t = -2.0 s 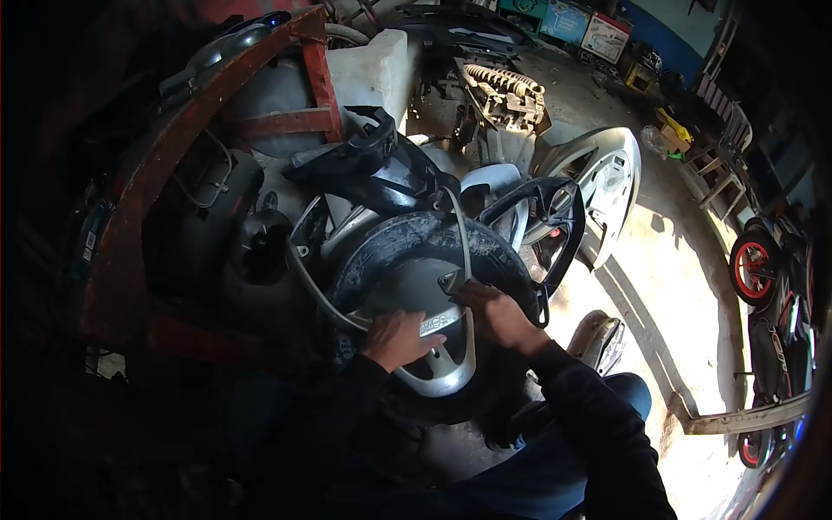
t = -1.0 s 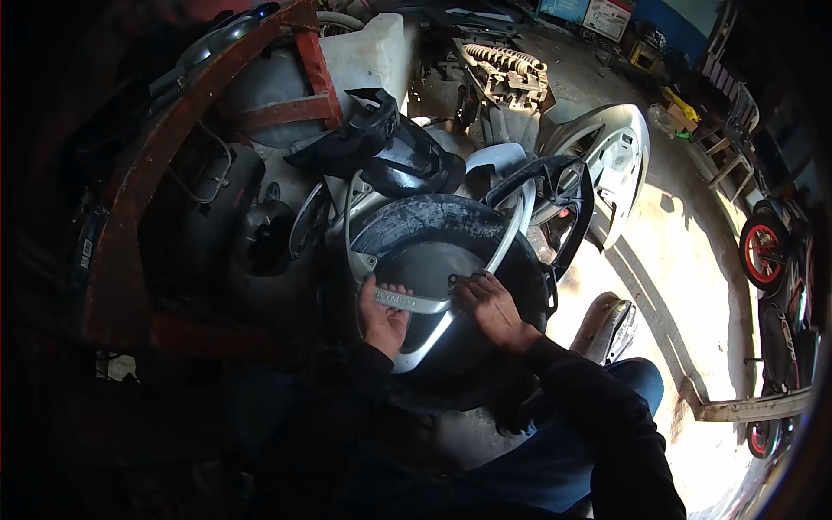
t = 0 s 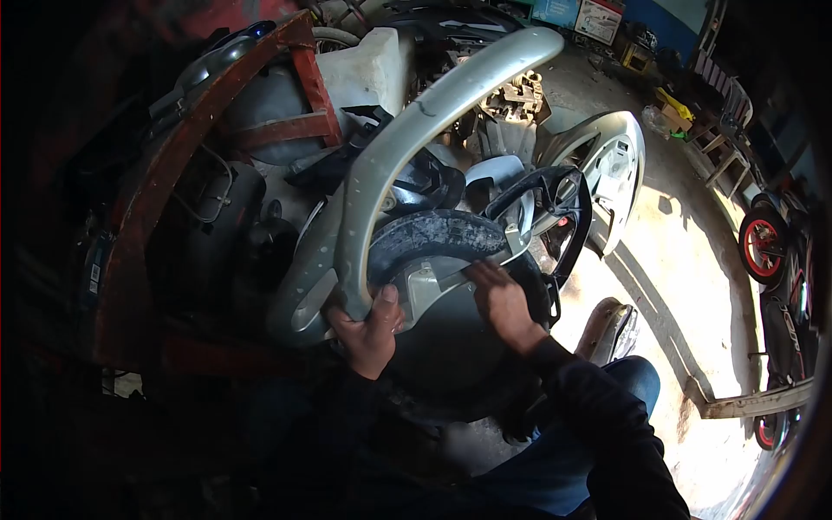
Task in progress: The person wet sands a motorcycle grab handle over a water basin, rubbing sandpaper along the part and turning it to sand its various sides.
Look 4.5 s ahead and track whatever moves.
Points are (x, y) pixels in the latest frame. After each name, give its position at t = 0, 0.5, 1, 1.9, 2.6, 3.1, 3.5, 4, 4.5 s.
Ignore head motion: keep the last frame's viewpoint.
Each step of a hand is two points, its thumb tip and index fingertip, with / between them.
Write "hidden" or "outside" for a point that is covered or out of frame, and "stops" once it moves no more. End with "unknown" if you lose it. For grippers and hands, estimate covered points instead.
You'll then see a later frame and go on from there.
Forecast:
silver motorcycle grab handle: (370, 214) (413, 210) (419, 209) (395, 180) (436, 208) (459, 238) (464, 242) (466, 235) (471, 230)
dark piece of sandpaper: (473, 269) (462, 270) (459, 268) (449, 257) (474, 276) (524, 274) (490, 276) (492, 277) (502, 275)
left hand: (387, 279)/(380, 315) (410, 292)/(402, 311) (409, 287)/(401, 308) (396, 272)/(386, 293) (419, 274)/(414, 293) (427, 283)/(426, 297) (435, 286)/(435, 302) stops
right hand: (480, 290)/(468, 272) (466, 287)/(454, 272) (460, 288)/(450, 271) (453, 275)/(443, 262) (479, 293)/(469, 274) (519, 285)/(517, 271) (486, 293)/(482, 277) (486, 292)/(481, 278) (497, 290)/(493, 277)

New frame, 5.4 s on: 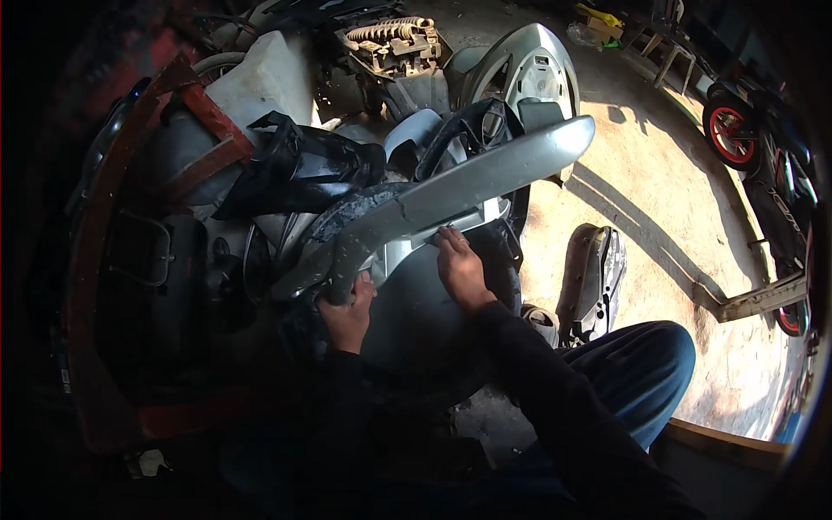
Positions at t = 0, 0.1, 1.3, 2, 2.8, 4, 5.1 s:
silver motorcycle grab handle: (403, 214) (394, 215) (411, 231) (377, 210) (353, 198) (347, 218) (335, 217)
dark piece of sandpaper: (443, 235) (473, 227) (443, 246) (445, 274) (448, 231) (468, 221) (472, 213)
left hand: (362, 273)/(365, 289) (364, 275)/(366, 291) (373, 279)/(370, 277) (357, 271)/(357, 281) (354, 267)/(354, 288) (327, 256)/(334, 274) (320, 252)/(329, 274)
right hand: (443, 251)/(440, 236) (468, 234)/(466, 224) (434, 252)/(431, 246) (444, 274)/(444, 269) (449, 248)/(438, 232) (467, 239)/(457, 221) (473, 226)/(467, 210)

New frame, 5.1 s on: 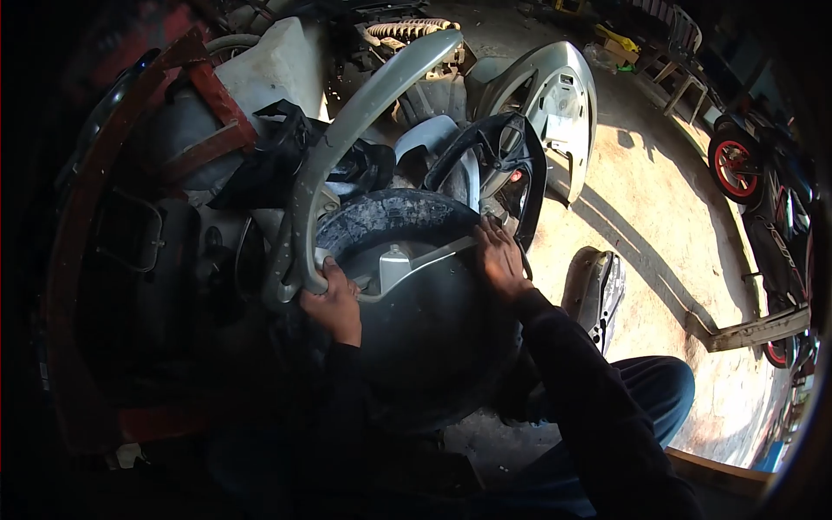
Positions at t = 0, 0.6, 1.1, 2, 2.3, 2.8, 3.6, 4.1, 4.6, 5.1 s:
dark piece of sandpaper: (484, 229) (513, 216) (496, 226) (493, 226) (490, 232) (493, 229) (486, 234) (504, 218) (502, 220) (503, 213)
left hand: (325, 257)/(333, 282) (319, 255)/(327, 277) (317, 250)/(327, 266) (320, 250)/(324, 254) (320, 250)/(325, 251) (319, 248)/(324, 248) (319, 250)/(320, 253) (315, 252)/(318, 260) (320, 253)/(317, 253) (312, 250)/(312, 255)
right hand: (484, 242)/(478, 225) (510, 226)/(508, 210) (491, 240)/(484, 223) (485, 245)/(478, 226) (486, 250)/(477, 231) (484, 244)/(480, 231) (479, 250)/(472, 233) (497, 236)/(497, 231) (495, 239)/(496, 232) (492, 228)/(492, 221)

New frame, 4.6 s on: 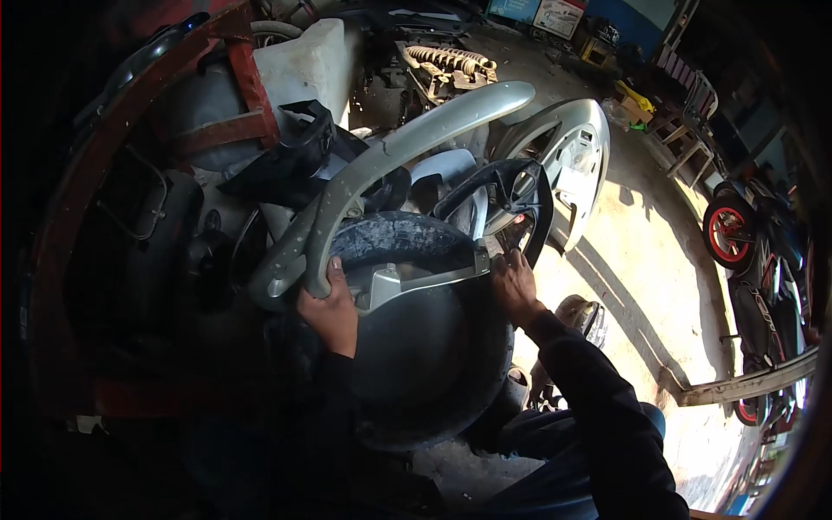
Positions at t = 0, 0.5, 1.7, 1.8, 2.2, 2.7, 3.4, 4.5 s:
silver motorcycle grab handle: (360, 227) (352, 228) (368, 303) (372, 306) (365, 323) (368, 324) (380, 326) (381, 333)
dark piece of sandpaper: (504, 260) (506, 253) (482, 274) (447, 299) (467, 280) (394, 330) (414, 332) (440, 347)
left hand: (334, 262)/(330, 262) (326, 259)/(324, 263) (326, 263)/(339, 283) (330, 266)/(343, 290) (322, 278)/(337, 298) (316, 298)/(341, 279) (331, 294)/(348, 273) (349, 308)/(351, 304)
right hand: (495, 277)/(497, 270) (494, 267)/(494, 259) (479, 297)/(471, 271) (444, 324)/(437, 299) (456, 308)/(449, 288) (394, 352)/(387, 328) (408, 344)/(404, 326) (442, 341)/(438, 335)

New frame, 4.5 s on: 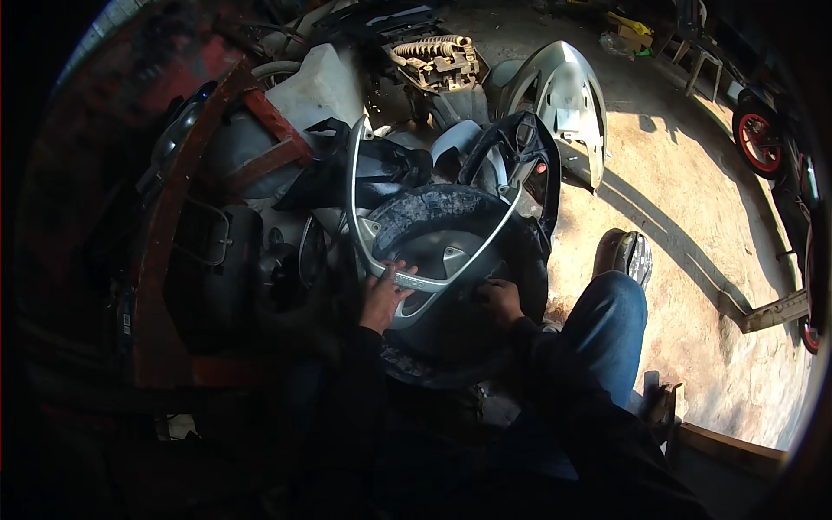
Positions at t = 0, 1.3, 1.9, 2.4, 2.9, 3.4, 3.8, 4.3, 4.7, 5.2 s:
silver motorcycle grab handle: (422, 282) (437, 283) (435, 282) (430, 279) (428, 259) (423, 262) (420, 247) (410, 213) (397, 254) (402, 284)
dark piece of sandpaper: (482, 291) (470, 287) (452, 279) (483, 260) (476, 261) (472, 259) (469, 238) (459, 184) (402, 186) (382, 221)
left hand: (392, 267)/(394, 264) (421, 281)/(425, 279) (422, 283)/(424, 282) (378, 263)/(390, 264) (358, 254)/(372, 251) (346, 246)/(354, 237) (407, 277)/(356, 228) (408, 261)/(366, 224) (397, 271)/(373, 254) (378, 282)/(385, 286)
right hand: (483, 285)/(479, 281) (464, 290)/(463, 288) (452, 276)/(449, 269) (493, 256)/(482, 248) (480, 253)/(474, 245) (467, 251)/(459, 247) (459, 215)/(453, 220) (437, 156)/(432, 166) (367, 172)/(381, 183) (390, 239)/(378, 216)

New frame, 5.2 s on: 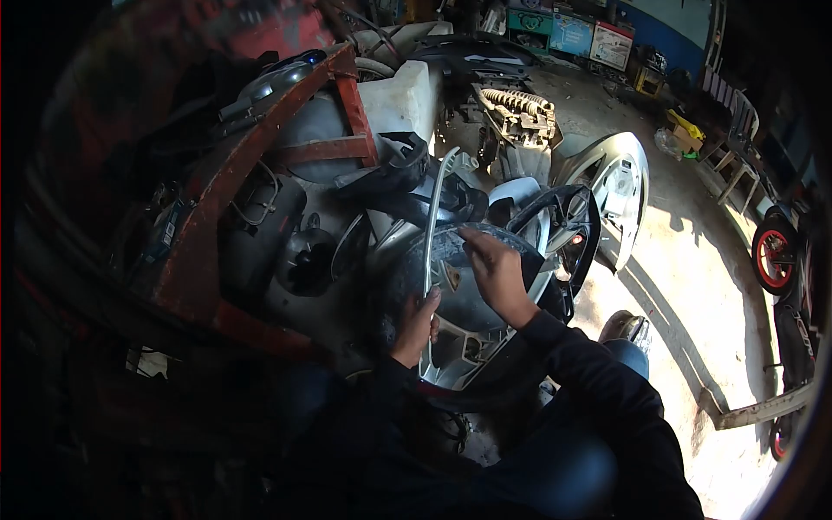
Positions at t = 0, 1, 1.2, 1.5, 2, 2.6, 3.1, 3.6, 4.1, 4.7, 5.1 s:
silver motorcycle grab handle: (455, 299) (485, 289) (476, 284) (470, 274) (467, 271) (472, 301) (474, 309) (479, 309) stops
dark piece of sandpaper: (465, 238) (443, 204) (434, 235) (421, 237) (450, 314) (481, 342) (465, 365) (485, 353) (494, 346) (485, 352) (479, 355)
left hand: (438, 290)/(436, 297) (465, 301)/(457, 288) (464, 302)/(461, 293) (474, 312)/(481, 312) (407, 297)/(440, 306) (437, 354)/(448, 352) (426, 366)/(441, 363) (430, 367)/(446, 362) (437, 364)/(453, 360) (426, 362)/(442, 357) (434, 357)/(450, 355)
right hand: (467, 255)/(463, 233) (435, 233)/(436, 202) (430, 256)/(430, 226) (417, 250)/(419, 226) (457, 332)/(445, 315) (481, 360)/(478, 335) (457, 382)/(466, 360) (470, 366)/(488, 343) (481, 363)/(497, 340) (471, 373)/(485, 347) (475, 375)/(480, 350)

